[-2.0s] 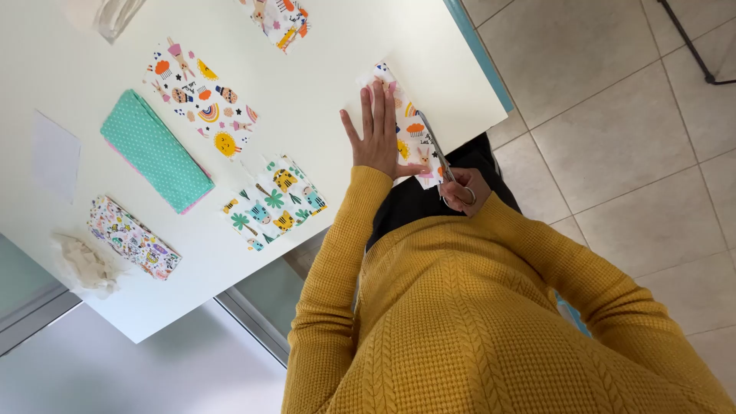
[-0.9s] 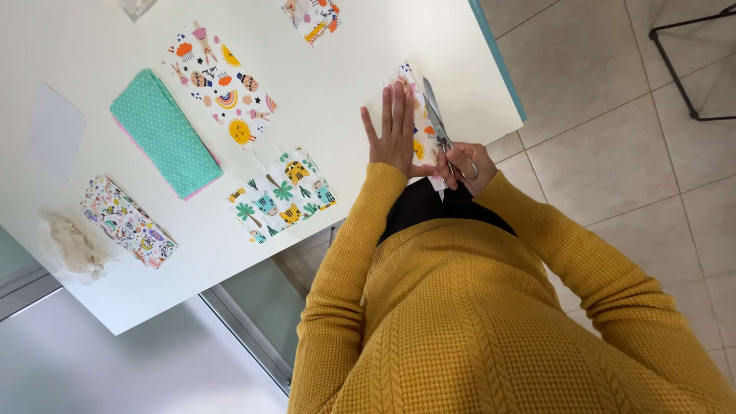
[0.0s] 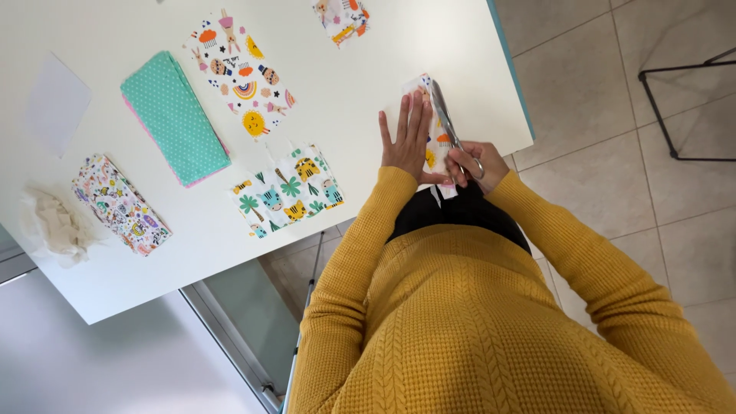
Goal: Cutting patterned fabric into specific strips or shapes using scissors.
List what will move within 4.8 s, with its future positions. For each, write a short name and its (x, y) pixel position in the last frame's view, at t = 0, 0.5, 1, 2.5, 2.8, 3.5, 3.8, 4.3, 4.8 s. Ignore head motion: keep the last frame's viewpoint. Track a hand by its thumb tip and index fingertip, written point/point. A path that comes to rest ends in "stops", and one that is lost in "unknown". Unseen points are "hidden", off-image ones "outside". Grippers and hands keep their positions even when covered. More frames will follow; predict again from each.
metal scissors: (450, 131) (445, 118) (448, 77) (457, 35) (453, 42) (442, 76) (455, 20) (446, 79) (446, 94)
sun and bunny print fabric piece: (435, 138) (435, 135) (398, 135) outside stops
sun and bunny print fabric piece: (239, 75) (239, 75) (239, 75) (245, 59) (251, 63) (408, 135) (402, 97) (399, 93) (397, 98)
left hand: (447, 184)/(421, 104) (447, 185)/(420, 103) (411, 153)/(368, 102) (275, 95)/(258, 69) (265, 103)/(266, 85) (383, 118)/(388, 107) (341, 85)/(341, 78) (338, 107)/(339, 100) (330, 103)/(337, 98)
right hand: (449, 148)/(452, 167) (442, 132)/(447, 150) (450, 118)/(458, 78) (453, 77)/(479, 43) (458, 80)/(482, 54) (417, 135)/(408, 98) (436, 72)/(452, 64) (451, 77)/(439, 68) (464, 82)/(445, 75)

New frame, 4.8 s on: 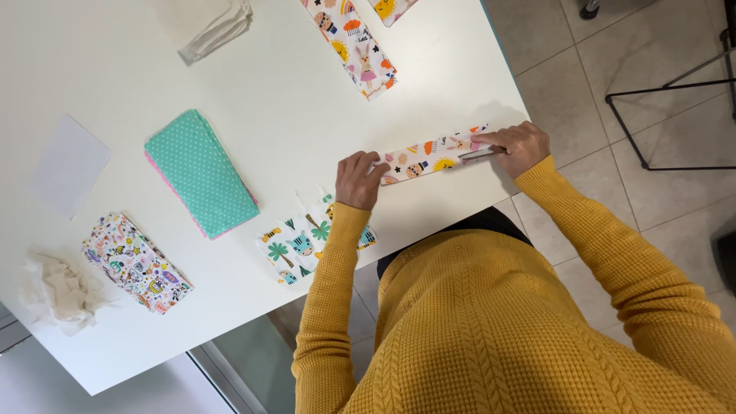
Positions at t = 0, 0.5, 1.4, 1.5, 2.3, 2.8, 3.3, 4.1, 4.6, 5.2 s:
metal scissors: (481, 154) (492, 149) (477, 164) (476, 163) (479, 215) (522, 232) (508, 233) (489, 225) (491, 221) (485, 227)
sun and bunny print fabric piece: (430, 158) (432, 158) (431, 160) (431, 158) (430, 157) (461, 142) (461, 141) (459, 146) (460, 159) (464, 173)
left hand: (378, 171)/(385, 166) (378, 173)/(384, 168) (375, 176)/(383, 171) (371, 178)/(385, 171) (457, 172)/(404, 128) (476, 189)/(471, 105) (484, 184)/(467, 106) (484, 190)/(465, 111) (484, 203)/(467, 125) (496, 213)/(468, 140)
right hand: (496, 143)/(479, 138) (495, 153)/(482, 141) (492, 149)/(485, 148) (491, 150)/(486, 146) (480, 218)/(471, 199) (532, 267)/(517, 253) (523, 251)/(500, 261) (501, 244)/(482, 250) (508, 241)/(482, 249) (496, 246)/(479, 252)

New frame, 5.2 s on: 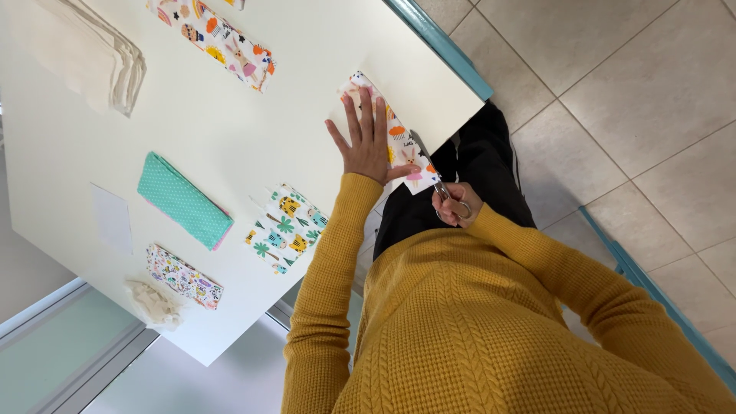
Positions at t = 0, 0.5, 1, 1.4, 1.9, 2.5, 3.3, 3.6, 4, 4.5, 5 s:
metal scissors: (437, 181) (430, 170) (429, 169) (428, 172) (427, 170) (418, 158) (421, 142) (423, 116) (341, 83) (257, 59) (305, 37)
sun and bunny print fabric piece: (392, 133) (392, 141) (389, 146) (389, 157) (390, 161) (382, 170) (371, 176) (318, 187) (270, 169) (153, 116) (36, 126)
tiger and palm print fabric piece: (286, 229) (286, 229) (286, 229) (286, 229) (286, 229) (286, 229) (286, 229) (286, 229) (286, 229) (286, 229) (314, 213)
left hand: (425, 174)/(375, 102) (429, 179)/(378, 112) (431, 175)/(379, 116) (432, 196)/(384, 131) (417, 191)/(388, 135) (410, 178)/(391, 141) (414, 191)/(391, 139) (351, 162)/(313, 134) (268, 110)/(247, 100) (177, 52)/(171, 52) (282, 210)/(280, 202)
right hand: (446, 202)/(439, 207) (447, 192)/(432, 201) (439, 194)/(436, 201) (443, 194)/(433, 204) (436, 194)/(431, 200) (428, 183)/(423, 190) (423, 176)/(433, 178) (415, 153)/(428, 147) (344, 130)/(357, 111) (278, 104)/(278, 79) (312, 81)/(319, 68)

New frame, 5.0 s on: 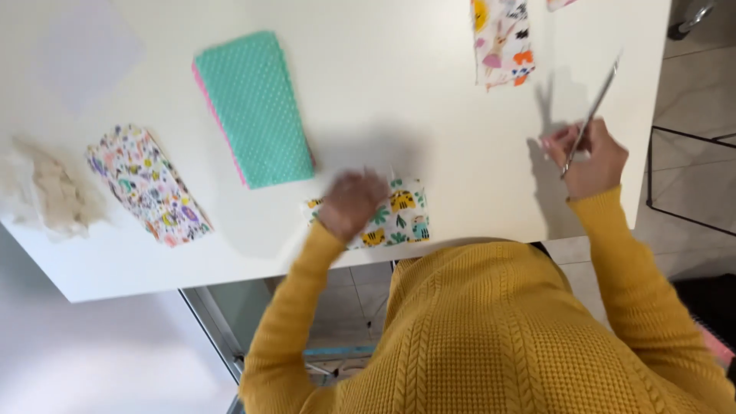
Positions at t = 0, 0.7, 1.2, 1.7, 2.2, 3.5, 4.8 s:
metal scissors: (589, 118) (582, 185) (549, 178) (548, 161) (547, 119) (565, 158) (530, 102)
tiger and palm print fabric piece: (377, 214) (394, 119) (392, 112) (397, 101) (454, 85) (498, 145) (475, 166)
left hand: (377, 196)/(388, 190) (381, 78)/(376, 49) (370, 59)/(356, 55) (381, 61)/(383, 54) (397, 49)/(389, 36) (452, 143)/(436, 144) (518, 144)/(541, 127)
right hand: (546, 143)/(568, 143) (544, 197)/(561, 199) (518, 186)/(534, 186) (500, 179)/(527, 169) (490, 149)/(518, 131) (548, 174)/(568, 173) (495, 154)/(532, 127)

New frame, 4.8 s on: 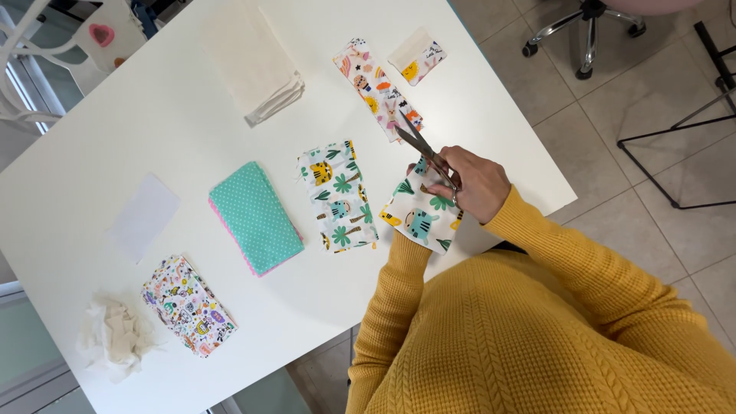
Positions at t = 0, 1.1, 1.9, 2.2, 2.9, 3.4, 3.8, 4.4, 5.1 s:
metal scissors: (428, 152) (460, 171) stops
tiger and palm print fabric piece: (423, 209) (425, 184) (432, 164) stops
left hand: (436, 179)/(446, 163) (415, 204)/(397, 191) (421, 171)/(405, 146) stops
right hand: (428, 193)/(440, 165) (452, 194)/(461, 195) stops

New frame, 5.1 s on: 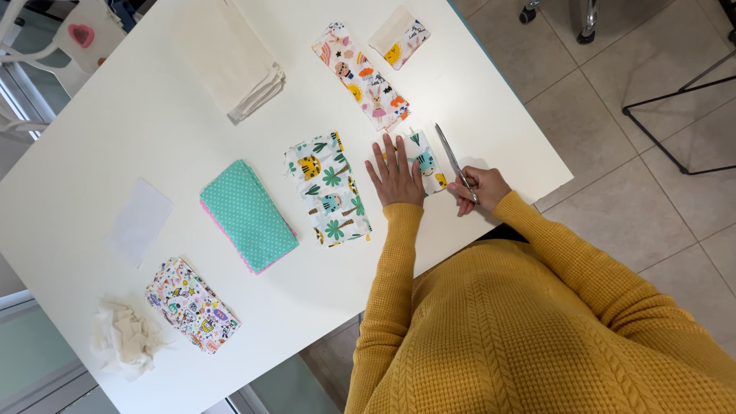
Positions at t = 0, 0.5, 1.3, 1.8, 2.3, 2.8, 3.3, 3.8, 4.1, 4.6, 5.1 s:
sun and bunny print fabric piece: (360, 76) (360, 76) (383, 94) (381, 101) (365, 97) (364, 97) (370, 104) (381, 99) (380, 92) (337, 78) (317, 51)
left hand: (416, 162)/(397, 137) (396, 149)/(381, 129) (369, 102)/(360, 94) (371, 128)/(355, 96) (355, 118)/(342, 91) (352, 110)/(336, 94) (357, 120)/(345, 118) (373, 94)/(360, 86) (367, 97)/(362, 94) (308, 55)/(290, 44) (372, 71)/(346, 44)

